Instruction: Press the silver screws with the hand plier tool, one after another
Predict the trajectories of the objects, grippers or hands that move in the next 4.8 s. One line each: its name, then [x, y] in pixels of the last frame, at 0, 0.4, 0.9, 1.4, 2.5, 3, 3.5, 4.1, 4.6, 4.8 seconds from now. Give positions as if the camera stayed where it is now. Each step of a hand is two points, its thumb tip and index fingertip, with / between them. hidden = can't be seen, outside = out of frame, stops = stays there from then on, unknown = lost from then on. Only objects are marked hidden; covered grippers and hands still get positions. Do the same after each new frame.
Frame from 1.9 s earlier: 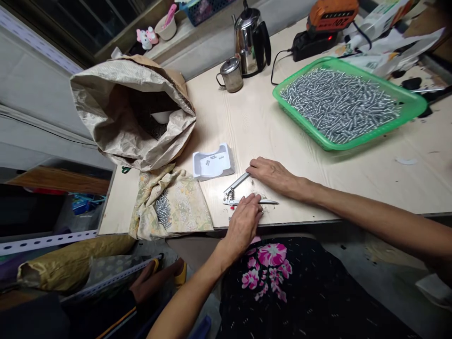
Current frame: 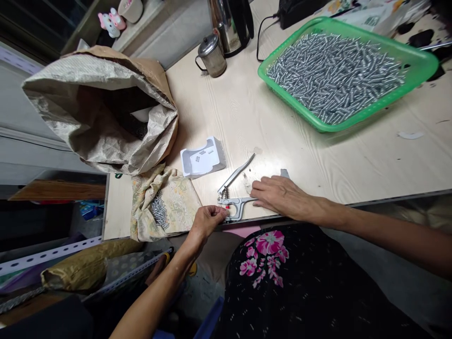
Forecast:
silver hand press pliers: [237, 196] [237, 195] [237, 197] [247, 193] [242, 184] [228, 188] [225, 193] [219, 203] [222, 202] [228, 197]
left hand: [233, 211]/[227, 216] [234, 210]/[228, 216] [234, 210]/[227, 216] [250, 205]/[247, 186] [247, 185]/[242, 185] [265, 207]/[256, 187] [270, 211]/[261, 194] [247, 212]/[245, 199] [161, 211]/[166, 213] [162, 209]/[167, 212]
right hand: [256, 202]/[255, 198] [258, 203]/[240, 168] [258, 199]/[241, 173] [257, 198]/[244, 180] [249, 180]/[255, 182] [248, 167]/[247, 162] [221, 204]/[218, 198] [194, 184]/[194, 182] [235, 193]/[226, 184] [247, 203]/[240, 192]

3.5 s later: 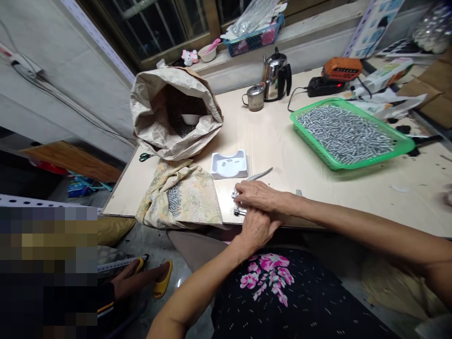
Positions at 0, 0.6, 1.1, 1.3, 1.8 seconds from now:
left hand: [283, 222]/[277, 205] [264, 215]/[264, 204] [178, 197]/[181, 202] [180, 196]/[182, 201] [203, 199]/[204, 201]
right hand: [240, 204]/[237, 198] [228, 177]/[226, 176] [262, 192]/[254, 184] [266, 207]/[260, 198] [266, 203]/[265, 205]

